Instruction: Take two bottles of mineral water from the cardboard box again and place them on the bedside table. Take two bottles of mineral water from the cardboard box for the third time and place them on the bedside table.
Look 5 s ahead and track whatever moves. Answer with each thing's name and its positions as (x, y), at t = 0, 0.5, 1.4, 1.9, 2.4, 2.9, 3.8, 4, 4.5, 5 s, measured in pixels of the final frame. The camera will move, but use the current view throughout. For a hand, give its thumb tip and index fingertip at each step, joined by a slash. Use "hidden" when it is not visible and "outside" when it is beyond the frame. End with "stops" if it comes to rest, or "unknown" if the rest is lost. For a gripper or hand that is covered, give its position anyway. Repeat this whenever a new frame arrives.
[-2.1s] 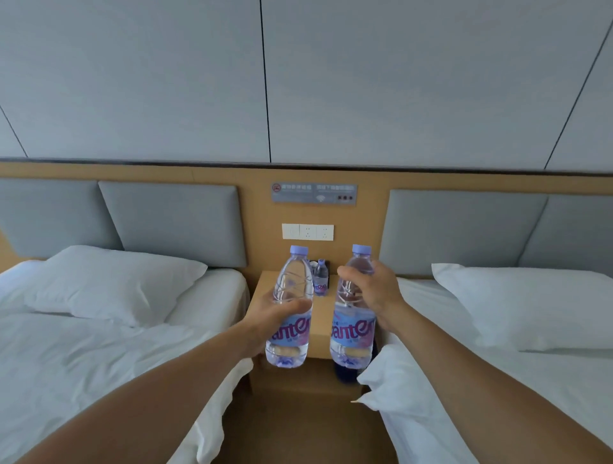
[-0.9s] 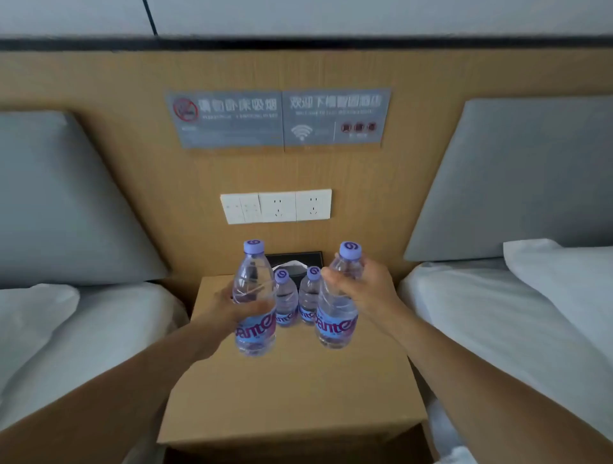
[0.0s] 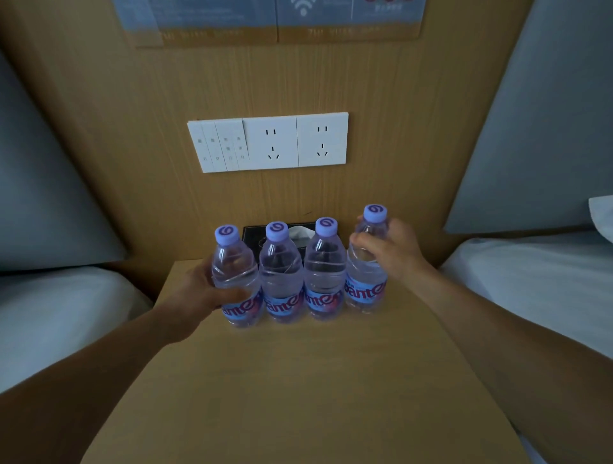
left hand: (250, 297)/(249, 266) (252, 300)/(244, 269) (293, 190)/(260, 125) unknown
right hand: (351, 238)/(355, 240) (349, 249)/(356, 241) (377, 162)/(397, 119) unknown

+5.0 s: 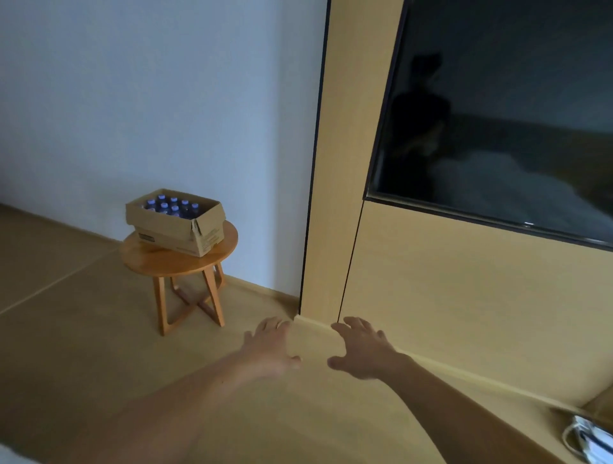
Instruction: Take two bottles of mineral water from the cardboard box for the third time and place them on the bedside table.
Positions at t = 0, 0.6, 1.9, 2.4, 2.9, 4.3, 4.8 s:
purple-capped water bottle: hidden hidden (199, 192) (196, 204) (194, 215) (155, 184) (155, 199)
left hand: (299, 357)/(287, 318) (266, 258)/(254, 241) (193, 199)/(178, 194) (184, 206)/(168, 205) (180, 207)/(163, 205) (164, 179)/(158, 186) (157, 194)/(158, 201)
right hand: (328, 357)/(333, 319) (284, 253)/(284, 236) (201, 195)/(197, 193) (193, 215)/(189, 211) (190, 218)/(188, 216) (150, 178)/(148, 182) (184, 229)/(174, 225)

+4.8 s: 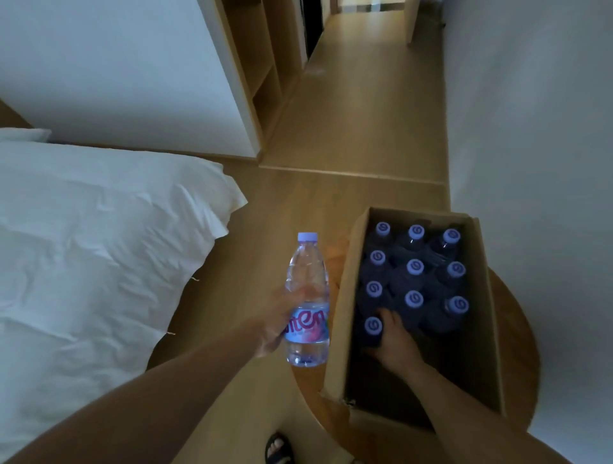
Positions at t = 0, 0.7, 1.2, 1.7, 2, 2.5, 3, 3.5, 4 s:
purple-capped water bottle: (307, 301) (258, 281) (96, 290) outside outside hidden hidden hidden hidden
purple-capped water bottle: (371, 335) (366, 278) (163, 280) (68, 320) outside hidden hidden hidden hidden
left hand: (324, 296)/(325, 299) (279, 274)/(281, 278) (102, 278)/(136, 272) outside outside unknown
right hand: (362, 355)/(371, 320) (356, 254)/(363, 242) (111, 232)/(153, 223) (1, 282)/(40, 267) outside unknown

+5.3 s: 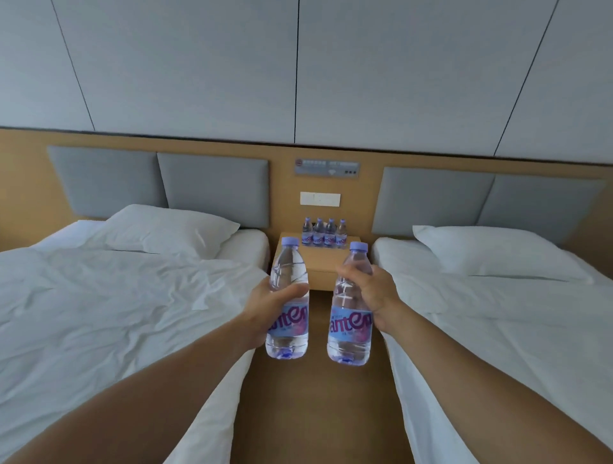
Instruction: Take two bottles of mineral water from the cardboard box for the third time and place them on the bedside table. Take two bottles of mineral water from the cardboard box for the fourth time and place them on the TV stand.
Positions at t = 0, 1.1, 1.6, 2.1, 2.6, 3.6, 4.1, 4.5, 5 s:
purple-capped water bottle: (288, 300) (335, 188) (327, 179) (328, 211) (323, 226) (322, 231) (326, 214) (326, 214) hidden
purple-capped water bottle: (351, 305) (358, 192) (340, 183) (338, 213) (332, 227) (331, 231) (334, 216) (334, 216) hidden
left hand: (306, 289)/(296, 285) (342, 197)/(334, 198) (334, 193)/(330, 190) (329, 224)/(327, 221) (324, 237)/(322, 234) (325, 240)/(317, 240) (329, 218)/(319, 212) (344, 197)/(338, 193) (384, 208)/(388, 201)
right hand: (336, 268)/(342, 274) (350, 185)/(354, 188) (337, 180)/(341, 188) (334, 216)/(337, 216) (328, 230)/(332, 228) (326, 235)/(330, 229) (333, 218)/(336, 215) (347, 203)/(354, 196) (383, 212)/(401, 209)

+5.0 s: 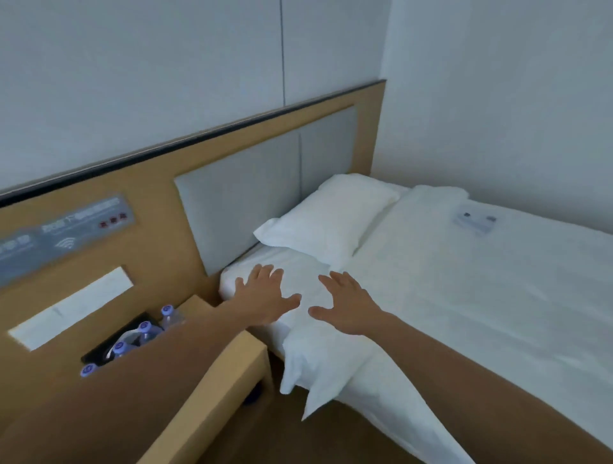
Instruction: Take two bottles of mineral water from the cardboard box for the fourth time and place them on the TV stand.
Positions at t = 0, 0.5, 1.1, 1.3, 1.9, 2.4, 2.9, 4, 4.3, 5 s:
left hand: (299, 292)/(279, 265) outside outside outside unknown
right hand: (310, 306)/(322, 271) outside outside unknown

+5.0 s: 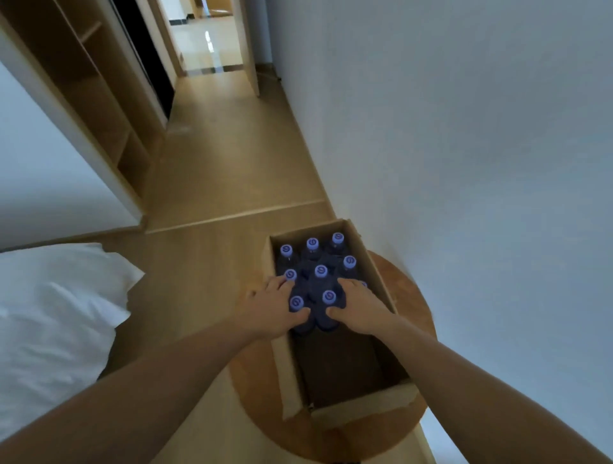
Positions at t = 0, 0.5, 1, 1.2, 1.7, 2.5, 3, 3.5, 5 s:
purple-capped water bottle: (328, 310) (327, 307) (327, 289) (324, 257) (300, 232) (298, 270) (292, 282) (266, 247) hidden
purple-capped water bottle: (362, 288) (362, 288) (362, 288) (362, 288) (362, 288) (350, 304) (348, 305) (335, 251) hidden
left hand: (308, 307)/(292, 276) (304, 300)/(290, 274) (303, 279)/(290, 253) (304, 266)/(285, 241) (319, 233)/(318, 227) (314, 272)/(312, 269) (311, 278)/(301, 277) (287, 249)/(280, 247) unknown
right hand: (328, 310)/(331, 292) (321, 315)/(323, 296) (317, 269)/(331, 278) (328, 217)/(335, 225) (296, 165)/(303, 171) (337, 314)/(350, 290) (337, 318)/(349, 295) (330, 231)/(335, 229) unknown

